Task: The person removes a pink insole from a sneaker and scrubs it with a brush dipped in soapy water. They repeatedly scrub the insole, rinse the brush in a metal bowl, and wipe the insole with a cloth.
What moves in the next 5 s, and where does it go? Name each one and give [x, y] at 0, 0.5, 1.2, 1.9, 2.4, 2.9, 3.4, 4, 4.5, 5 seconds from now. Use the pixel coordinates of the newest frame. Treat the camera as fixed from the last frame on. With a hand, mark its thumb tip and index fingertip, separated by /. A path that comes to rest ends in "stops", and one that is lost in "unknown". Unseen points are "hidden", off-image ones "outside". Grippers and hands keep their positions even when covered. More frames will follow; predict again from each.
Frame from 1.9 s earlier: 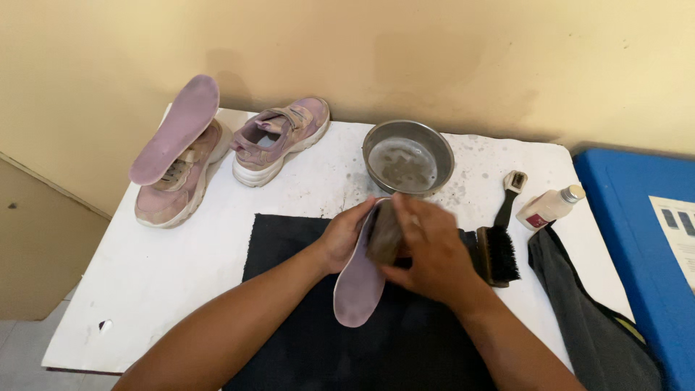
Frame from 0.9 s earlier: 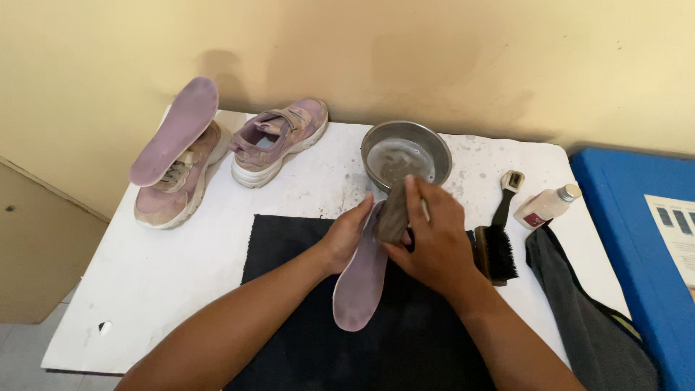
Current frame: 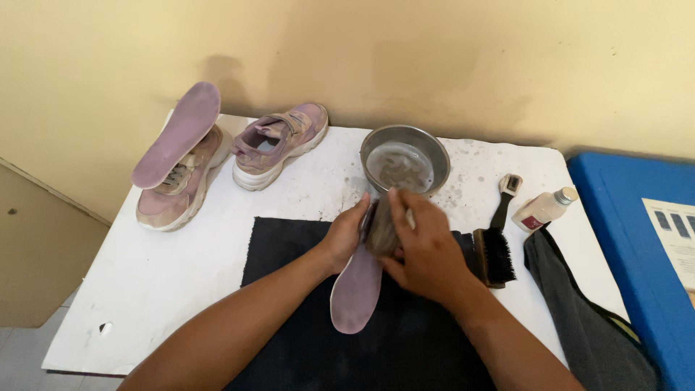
wooden scrub brush: [383, 226] [365, 273] [371, 246] [383, 216] [365, 271] [381, 218] [422, 201] [372, 235] [383, 223] [376, 265]
left hand: [367, 193]/[389, 205] [361, 190]/[391, 218] [367, 186]/[394, 215] [365, 192]/[391, 200] [361, 188]/[393, 216] [371, 190]/[398, 212] [367, 188]/[400, 229] [367, 184]/[401, 212] stops
right hand: [375, 267]/[384, 203] [364, 300]/[361, 229] [371, 278]/[369, 219] [374, 262]/[382, 195] [368, 300]/[359, 228] [376, 256]/[380, 191] [395, 228]/[445, 165] [370, 267]/[386, 200] [377, 261]/[391, 192] [374, 300]/[376, 220]

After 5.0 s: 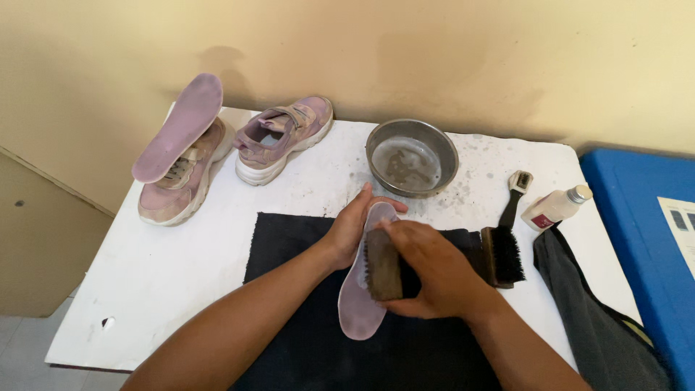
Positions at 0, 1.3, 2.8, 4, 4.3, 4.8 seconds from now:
wooden scrub brush: [382, 264] [443, 206] [435, 209] [439, 223] [448, 251] [443, 278]
left hand: [370, 186]/[405, 207] [391, 219]/[409, 224] [393, 217]/[412, 226] [380, 224]/[410, 216] [377, 220]/[405, 209] [390, 205]/[416, 218]
right hand: [379, 300]/[384, 218] [417, 227]/[463, 171] [411, 233]/[448, 175] [438, 229]/[437, 210] [465, 220]/[437, 223] [424, 232]/[420, 223]

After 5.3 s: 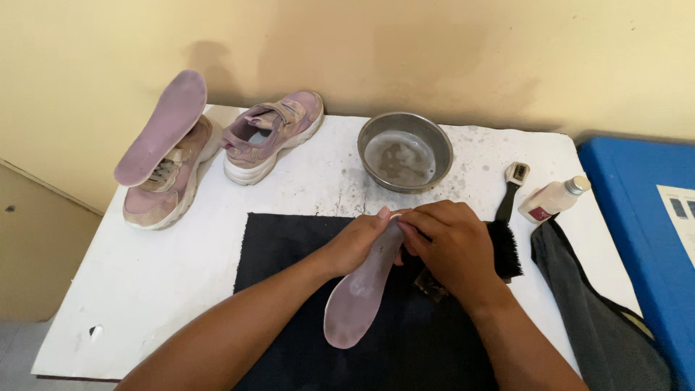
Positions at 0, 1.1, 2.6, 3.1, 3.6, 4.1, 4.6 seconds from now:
pink insole: [365, 282] [364, 281] [359, 274] stops
left hand: [390, 213]/[414, 243] [395, 210]/[408, 255] [381, 200]/[414, 224] [382, 201]/[413, 225] [382, 202]/[413, 225] [383, 201]/[414, 226] [371, 192]/[405, 218]
right hand: [402, 221]/[401, 215] [406, 222]/[408, 215] [423, 226]/[426, 227] [417, 232]/[423, 232] [417, 229]/[423, 233] [418, 229]/[423, 229] [425, 227]/[424, 238]

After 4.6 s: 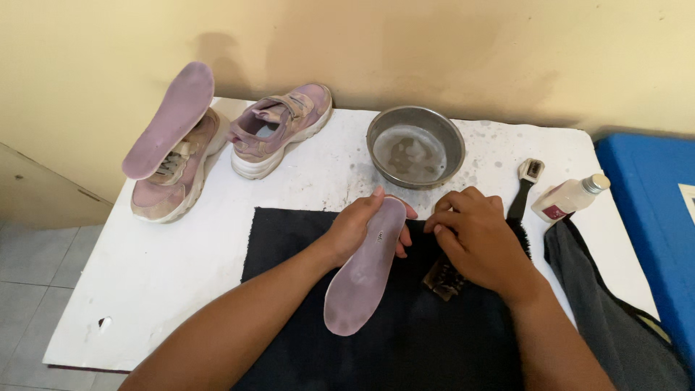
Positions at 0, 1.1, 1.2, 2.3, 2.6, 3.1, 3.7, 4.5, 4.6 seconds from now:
wooden scrub brush: [446, 276] [446, 276] [446, 276] [446, 276] [446, 276] [446, 276] [448, 271] [426, 203] [429, 203]
left hand: [381, 188]/[415, 215] [369, 178]/[411, 214] [367, 178]/[411, 213] [364, 174]/[404, 205] [365, 176]/[405, 205] [367, 178]/[405, 206] [376, 181]/[407, 205] [380, 187]/[408, 204] [382, 186]/[412, 206]
right hand: [436, 226]/[434, 236] [454, 268]/[467, 229] [457, 239]/[463, 223] [421, 251]/[419, 245] [431, 244]/[426, 235] [435, 219]/[426, 213] [475, 293]/[447, 241] [429, 221]/[431, 193] [436, 215]/[442, 184]

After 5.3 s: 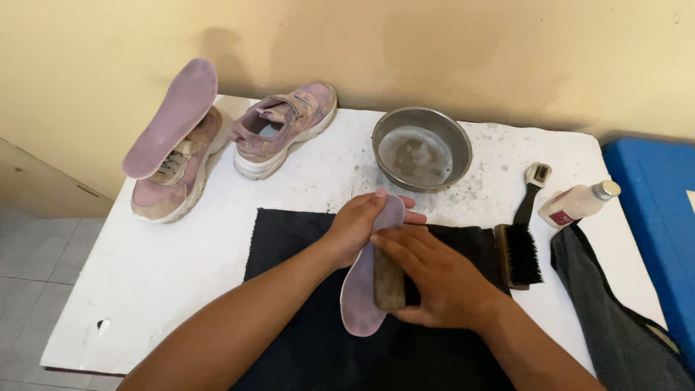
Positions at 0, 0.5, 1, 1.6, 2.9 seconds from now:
wooden scrub brush: [389, 272] [407, 234] [420, 216] [410, 217] [397, 233]
right hand: [391, 299]/[382, 230] [404, 270]/[410, 192] [405, 264]/[414, 186] [402, 260]/[415, 191] [393, 267]/[401, 195]

